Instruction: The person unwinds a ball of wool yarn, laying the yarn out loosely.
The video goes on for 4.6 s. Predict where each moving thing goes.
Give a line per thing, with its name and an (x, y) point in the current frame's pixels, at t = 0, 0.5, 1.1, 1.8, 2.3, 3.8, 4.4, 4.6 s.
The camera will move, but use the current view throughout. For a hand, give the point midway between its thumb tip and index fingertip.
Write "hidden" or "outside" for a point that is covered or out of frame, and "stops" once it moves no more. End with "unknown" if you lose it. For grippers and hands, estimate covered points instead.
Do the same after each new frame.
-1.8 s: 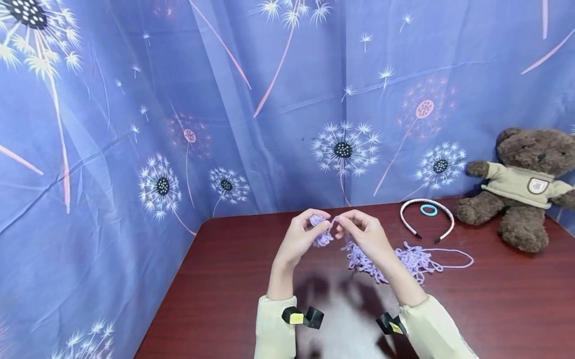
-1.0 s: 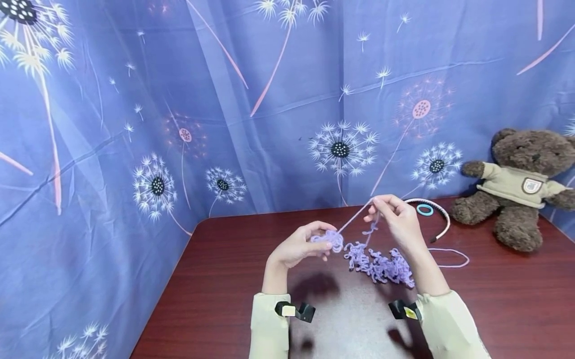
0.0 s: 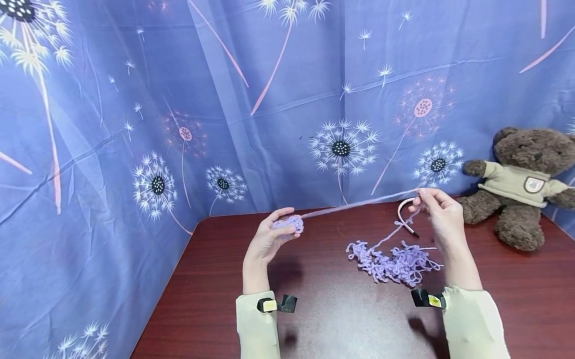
purple wool yarn ball: (290, 225) (278, 223) (270, 220) (275, 216) (294, 215) (289, 212) (285, 217) (285, 218)
left hand: (297, 219) (286, 219) (280, 213) (282, 206) (303, 207) (295, 207) (292, 207) (290, 208)
right hand: (422, 192) (441, 191) (457, 195) (435, 202) (360, 212) (379, 201) (431, 190) (451, 189)

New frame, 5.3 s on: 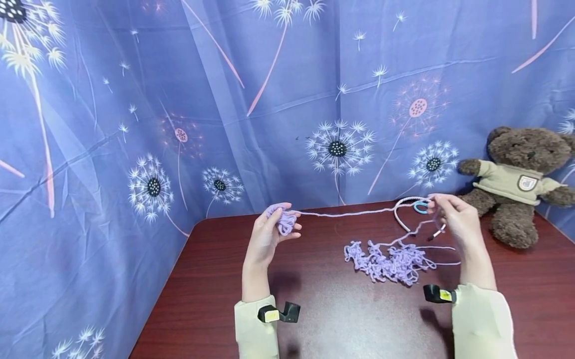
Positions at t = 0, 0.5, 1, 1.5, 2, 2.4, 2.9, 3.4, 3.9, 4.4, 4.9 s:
purple wool yarn ball: (283, 219) (300, 221) (316, 226) (313, 226) (303, 223) (300, 219) (306, 217) (304, 212) (295, 219) (291, 222) (288, 224)
left hand: (289, 209) (306, 210) (324, 215) (323, 215) (312, 212) (305, 211) (306, 213) (300, 212) (291, 213) (285, 213) (282, 217)
right hand: (436, 197) (365, 206) (332, 222) (343, 219) (372, 203) (397, 195) (422, 191) (432, 189) (459, 190) (481, 191) (489, 193)

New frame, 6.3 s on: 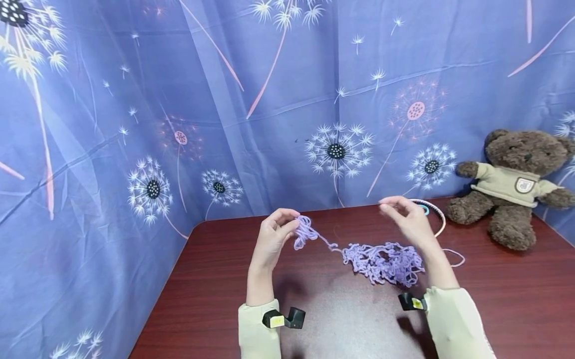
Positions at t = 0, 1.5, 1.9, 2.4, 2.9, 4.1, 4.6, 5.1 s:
purple wool yarn ball: (304, 231) (306, 222) (292, 215) (300, 210) (328, 218) (293, 217) (286, 217) (279, 217)
left hand: (303, 220) (302, 221) (293, 217) (297, 215) (326, 222) (300, 215) (285, 216) (276, 214)
right hand: (381, 207) (377, 202) (402, 195) (383, 210) (334, 227) (368, 207) (395, 199) (430, 194)

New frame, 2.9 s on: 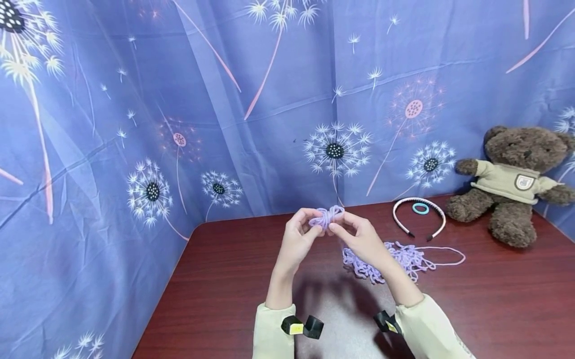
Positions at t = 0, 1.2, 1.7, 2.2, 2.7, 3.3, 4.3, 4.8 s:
purple wool yarn ball: (327, 218) (292, 217) (284, 218) (278, 218) (275, 217) (313, 219) (314, 227) (304, 221)
left hand: (325, 222) (298, 215) (283, 216) (274, 215) (273, 215) (313, 219) (319, 222) (303, 218)
right hand: (333, 227) (366, 206) (394, 198) (429, 192) (436, 195) (330, 228) (337, 224) (361, 209)

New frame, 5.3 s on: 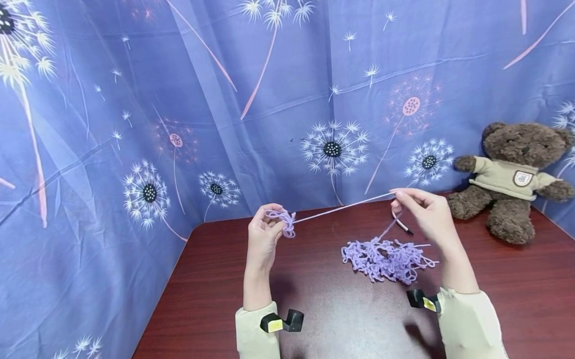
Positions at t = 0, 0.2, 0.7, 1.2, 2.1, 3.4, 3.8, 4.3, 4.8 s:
purple wool yarn ball: (284, 220) (281, 221) (288, 221) (286, 225) (296, 224) (276, 212) (268, 213) (264, 210) (281, 210)
left hand: (286, 216) (283, 215) (273, 215) (274, 215) (281, 215) (272, 210) (267, 208) (258, 209) (277, 208)
right hand: (396, 193) (414, 190) (447, 194) (433, 200) (324, 236) (416, 188) (424, 186) (441, 196) (360, 211)

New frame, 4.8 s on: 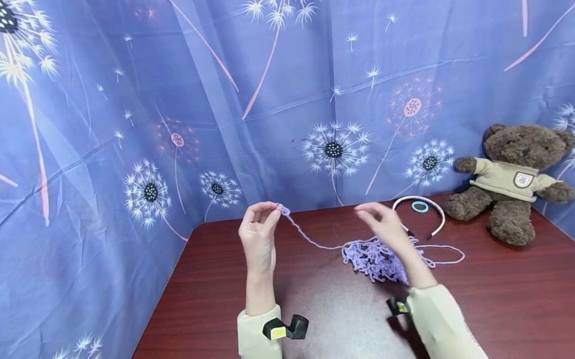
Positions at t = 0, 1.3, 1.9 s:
purple wool yarn ball: (283, 210) (295, 220) (302, 220)
left hand: (279, 208) (273, 212) (289, 216)
right hand: (360, 211) (336, 221) (357, 208)

